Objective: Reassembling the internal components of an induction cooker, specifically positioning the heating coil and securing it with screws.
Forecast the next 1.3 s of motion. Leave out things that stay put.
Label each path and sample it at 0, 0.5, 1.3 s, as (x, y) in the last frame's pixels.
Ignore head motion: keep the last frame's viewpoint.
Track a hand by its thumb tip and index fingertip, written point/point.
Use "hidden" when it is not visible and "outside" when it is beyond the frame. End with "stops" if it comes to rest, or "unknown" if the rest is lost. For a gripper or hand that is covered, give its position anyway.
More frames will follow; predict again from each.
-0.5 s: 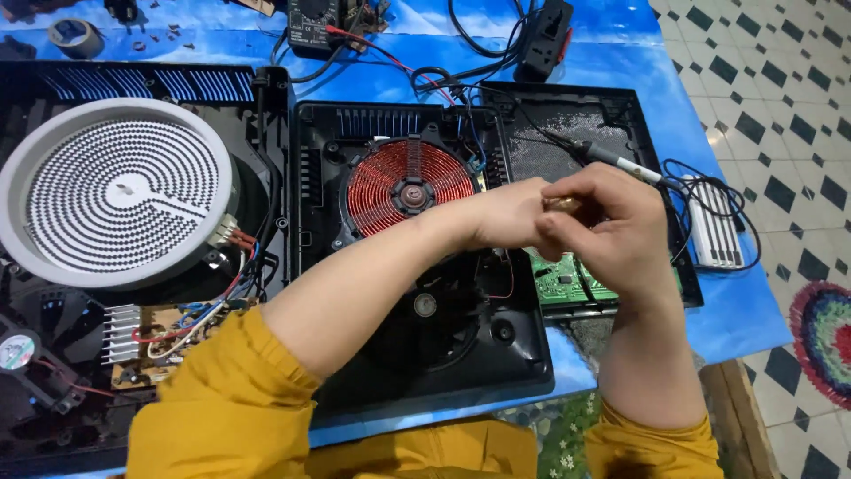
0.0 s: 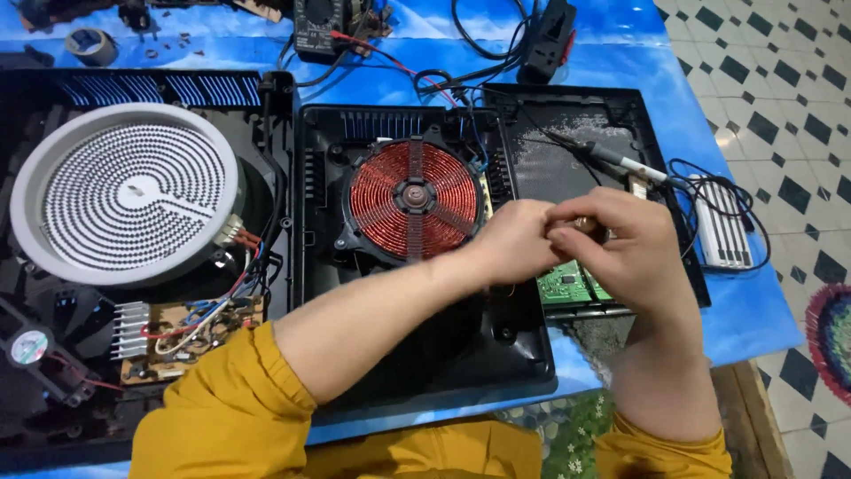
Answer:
amber-handled screwdriver: (572, 228) (577, 205) (610, 228)
left hand: (568, 250)/(560, 244) (568, 235)/(567, 210) (513, 257)/(531, 211)
right hand: (548, 219)/(547, 213) (547, 198)/(551, 195) (607, 207)/(597, 204)

